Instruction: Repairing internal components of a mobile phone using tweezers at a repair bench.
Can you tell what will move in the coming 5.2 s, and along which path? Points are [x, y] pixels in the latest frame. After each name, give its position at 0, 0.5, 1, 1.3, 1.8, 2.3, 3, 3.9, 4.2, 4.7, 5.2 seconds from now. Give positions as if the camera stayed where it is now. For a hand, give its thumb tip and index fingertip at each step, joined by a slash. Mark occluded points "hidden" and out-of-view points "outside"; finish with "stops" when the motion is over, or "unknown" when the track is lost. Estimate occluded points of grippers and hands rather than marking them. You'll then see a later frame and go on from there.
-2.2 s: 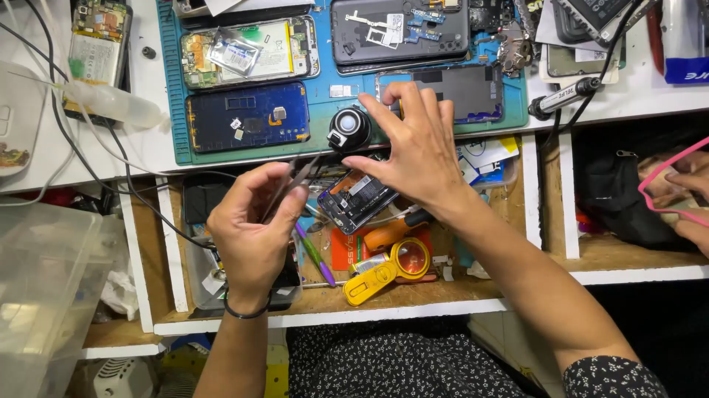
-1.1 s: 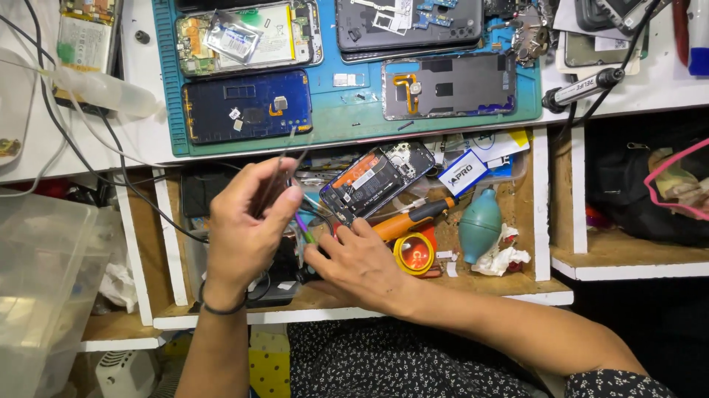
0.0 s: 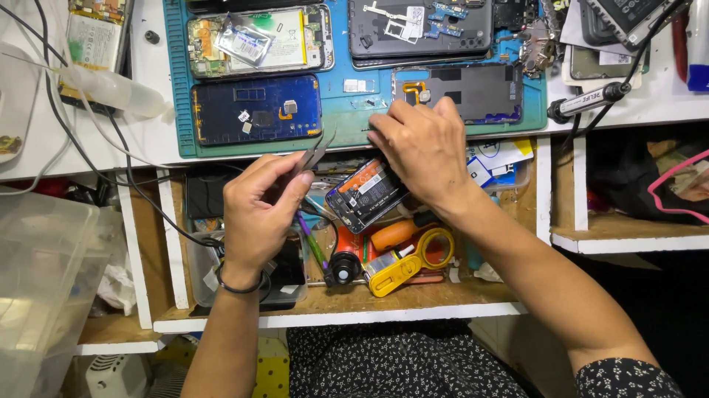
curved metal tweezers: [304, 163] [325, 132] [385, 131] [391, 131] [399, 132] [404, 157] [409, 173] stops
tiny dark phone component: [366, 130] [374, 143] [422, 139] [429, 138] [440, 132] [472, 122] [471, 124] [475, 122] stops
left hand: [306, 172]/[309, 152] [346, 153]/[338, 134] [405, 140]/[402, 136] [414, 139]/[415, 138] [422, 137]/[426, 136] [415, 161]/[418, 147] [415, 180]/[421, 166] [409, 177]/[420, 161] stops
right hand: [374, 130]/[374, 124] [378, 135]/[373, 134] [424, 136]/[419, 137] [425, 141]/[422, 141] [435, 139]/[425, 147] [460, 133]/[453, 140] [459, 134]/[452, 139] [460, 135]/[453, 138] stops

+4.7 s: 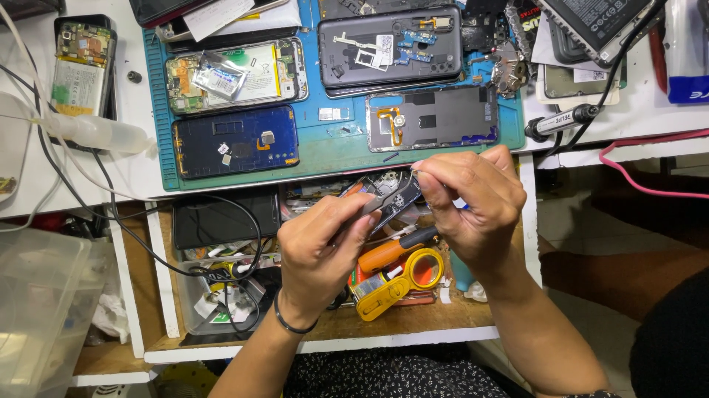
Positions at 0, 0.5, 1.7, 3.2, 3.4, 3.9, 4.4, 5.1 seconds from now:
right hand: [416, 172]/[411, 173] [415, 172]/[411, 173] [412, 175]/[408, 178] [415, 188]/[406, 188] [418, 189]/[407, 190] [417, 188]/[411, 186] stops

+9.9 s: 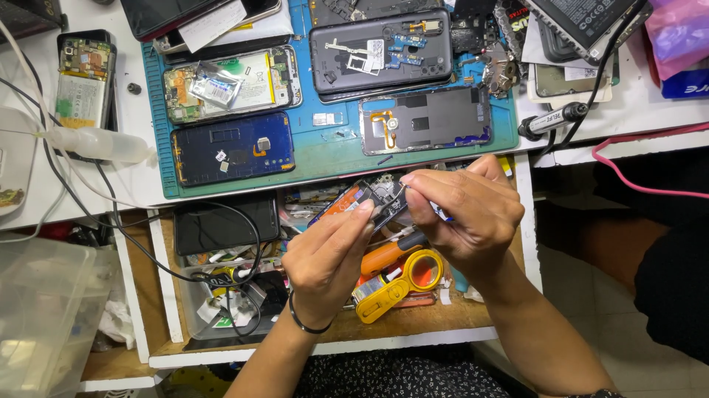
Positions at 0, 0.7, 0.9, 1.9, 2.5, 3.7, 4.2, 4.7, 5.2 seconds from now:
curved metal tweezers: [368, 218] [370, 219] [368, 220] [343, 197] [347, 202] stops
tiny dark phone component: [404, 185] [410, 180] [404, 185] [381, 199] [383, 205] [386, 201] [385, 203] [385, 203] [386, 196]
left hand: [368, 222]/[373, 209] [369, 229]/[367, 213] [369, 226]/[367, 213] [367, 203]/[370, 198] [370, 207]/[373, 203] [378, 202]/[376, 196] [379, 204]/[378, 198] [382, 201]/[382, 200] [364, 219]/[360, 191]
right hand: [407, 193]/[403, 186] [422, 181]/[413, 180] [410, 189]/[404, 187] [389, 204]/[386, 197] [390, 207]/[383, 208] [393, 201]/[379, 202] [391, 204]/[375, 205] [389, 207]/[375, 203] [387, 197]/[380, 193]

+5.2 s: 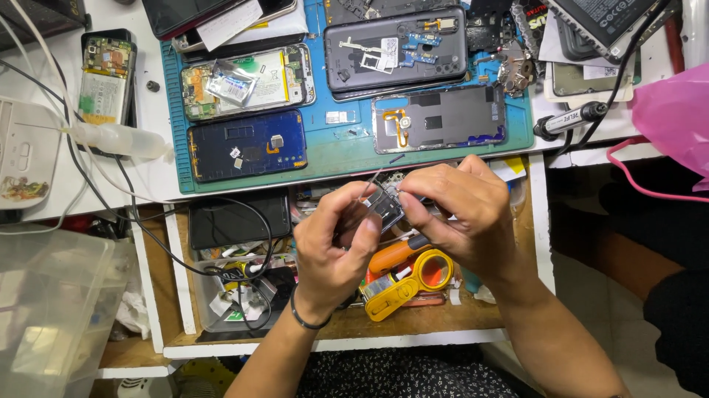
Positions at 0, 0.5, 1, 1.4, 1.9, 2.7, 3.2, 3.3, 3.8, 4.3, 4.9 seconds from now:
curved metal tweezers: [359, 199] [359, 224] [367, 220] [366, 220] [366, 220] [365, 220] [359, 223] [356, 223] [362, 224] [509, 183] hidden
tiny dark phone component: [398, 193] [401, 194] [402, 195] [403, 195] [402, 195] [403, 195] [405, 191] [408, 189] [412, 182] hidden hidden
left hand: [375, 216]/[372, 188] [366, 226]/[365, 216] [365, 222]/[371, 215] [365, 221]/[371, 212] [364, 221]/[370, 214] [365, 220]/[371, 213] [362, 225]/[364, 218] [354, 232]/[348, 223] [357, 236]/[358, 221] [466, 194]/[489, 175] [578, 82]/[593, 92]
right hand: [399, 195]/[392, 190] [399, 197]/[399, 197] [400, 198]/[397, 196] [401, 199]/[399, 197] [401, 200]/[399, 196] [401, 200]/[399, 196] [405, 192]/[403, 194] [408, 191]/[408, 195] [416, 185]/[414, 189] [413, 202]/[438, 221] [378, 202]/[415, 213]

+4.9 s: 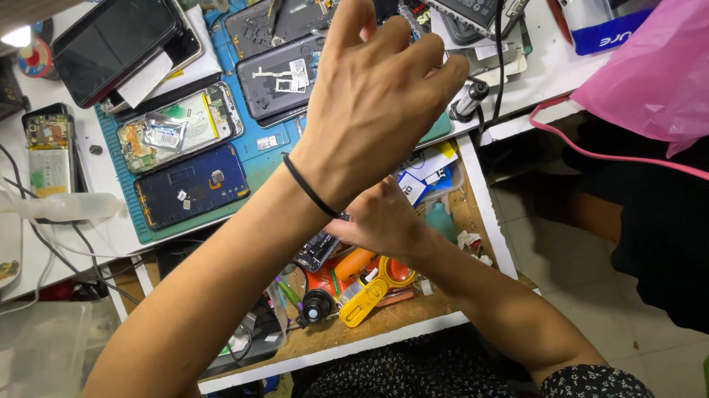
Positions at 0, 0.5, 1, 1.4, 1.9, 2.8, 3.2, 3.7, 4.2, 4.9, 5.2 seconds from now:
curved metal tweezers: hidden hidden hidden hidden hidden [296, 174] [303, 222] stops
tiny dark phone component: hidden hidden hidden hidden hidden [330, 173] [332, 184] [329, 189] stops
left hand: [428, 67]/[436, 74] [421, 61]/[431, 79] [417, 55]/[425, 81] [425, 59]/[434, 79] [429, 61]/[432, 78] [287, 194]/[297, 184] [312, 228]/[305, 226] [309, 223]/[305, 220] [307, 223]/[302, 220] stops
right hand: [315, 211]/[351, 214] [312, 212]/[354, 219] [312, 214]/[353, 217] [314, 209]/[357, 220] [313, 210]/[361, 222] [334, 177]/[332, 180] [335, 187]/[331, 188] [329, 192]/[326, 195] stops

